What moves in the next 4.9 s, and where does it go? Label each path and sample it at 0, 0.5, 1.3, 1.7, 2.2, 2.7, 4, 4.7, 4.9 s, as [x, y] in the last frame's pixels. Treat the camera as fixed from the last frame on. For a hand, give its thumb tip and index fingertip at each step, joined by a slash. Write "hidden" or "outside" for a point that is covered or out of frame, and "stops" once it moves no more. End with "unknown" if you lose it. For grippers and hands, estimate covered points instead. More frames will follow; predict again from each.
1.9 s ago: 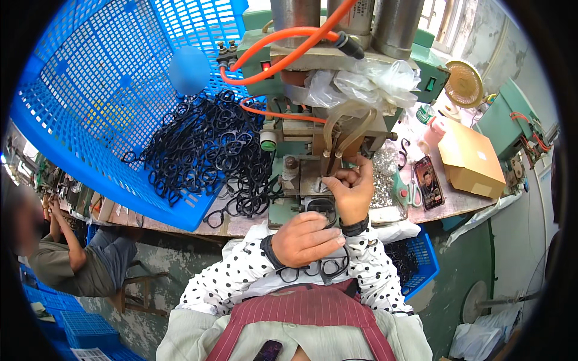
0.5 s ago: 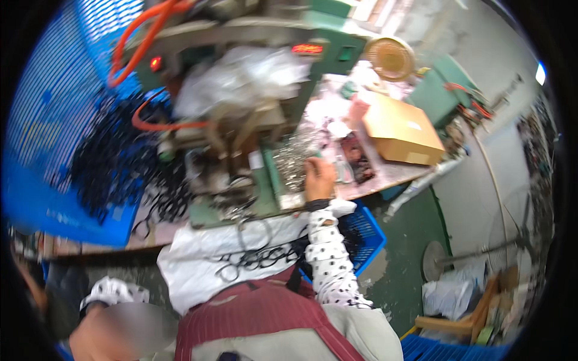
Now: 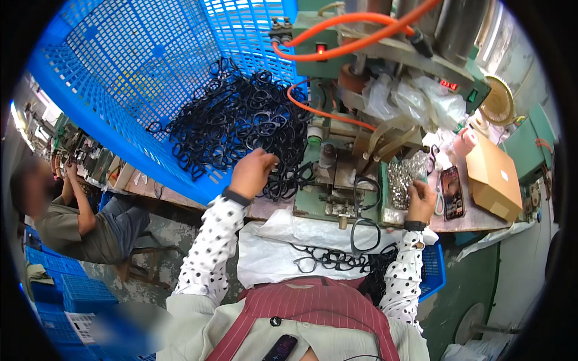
black eyeglass frame: hidden [254, 128] [365, 214] [369, 215] [367, 215] [367, 215] hidden hidden hidden
black eyeglass frame: hidden hidden hidden hidden hidden [257, 140] [365, 216] stops
left hand: [271, 170]/[278, 162] [264, 131]/[266, 132] [358, 222]/[377, 215] [364, 224]/[379, 214] [269, 120]/[265, 109] [265, 142]/[261, 137] [364, 230]/[381, 219] [295, 143]/[293, 136] [281, 138]/[275, 134]
right hand: [409, 188]/[413, 185] [400, 179]/[401, 171] [397, 170]/[410, 158] [410, 195]/[413, 194] [413, 187]/[414, 186] [409, 186]/[410, 182] [411, 189]/[419, 182] [417, 189]/[418, 188] [418, 189]/[418, 186]

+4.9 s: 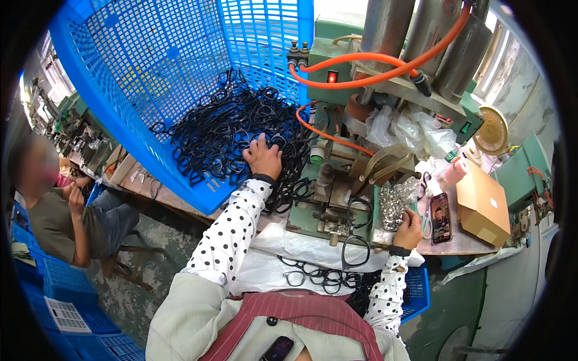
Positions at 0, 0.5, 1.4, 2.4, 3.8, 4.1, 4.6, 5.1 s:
black eyeglass frame: hidden [300, 182] [333, 150] [358, 232] [357, 233] [357, 233] hidden hidden
black eyeglass frame: hidden hidden hidden hidden [288, 183] [318, 196] [334, 182] [357, 233]
left hand: [280, 154]/[276, 149] [296, 182]/[291, 166] [329, 156]/[324, 146] [350, 238]/[366, 231] [286, 178]/[282, 173] [316, 195]/[316, 185] [328, 192]/[335, 178] [347, 239]/[366, 234]
right hand: [407, 213]/[408, 210] [396, 207]/[398, 201] [356, 192]/[375, 181] [404, 220]/[408, 219] [382, 202]/[382, 194] [364, 195]/[373, 184] [359, 191]/[377, 183] [401, 220]/[407, 216]

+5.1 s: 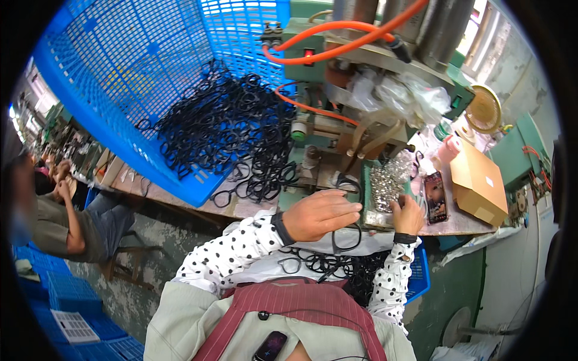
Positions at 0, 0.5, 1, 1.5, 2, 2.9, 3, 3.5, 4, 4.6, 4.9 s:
black eyeglass frame: hidden hidden hidden [331, 205] [337, 225] [346, 213] stops
black eyeglass frame: hidden hidden hidden hidden hidden hidden hidden hidden hidden [245, 142] [273, 152]
left hand: [338, 221]/[356, 215] [294, 183]/[301, 171] [249, 143]/[252, 141] [329, 210]/[348, 203] [334, 234]/[355, 229] [342, 223]/[360, 212] [342, 223]/[360, 212] [342, 228]/[356, 213] [232, 143]/[235, 136] [250, 152]/[251, 148] [267, 156]/[263, 149]
right hand: [394, 199]/[400, 196] [398, 192]/[399, 189] [397, 194]/[398, 190] [361, 184]/[364, 177] [343, 172]/[362, 161] [389, 178]/[403, 169] [399, 190]/[408, 184] [387, 192]/[394, 190] [394, 192]/[395, 189] [391, 184]/[391, 180] [366, 179]/[367, 169]

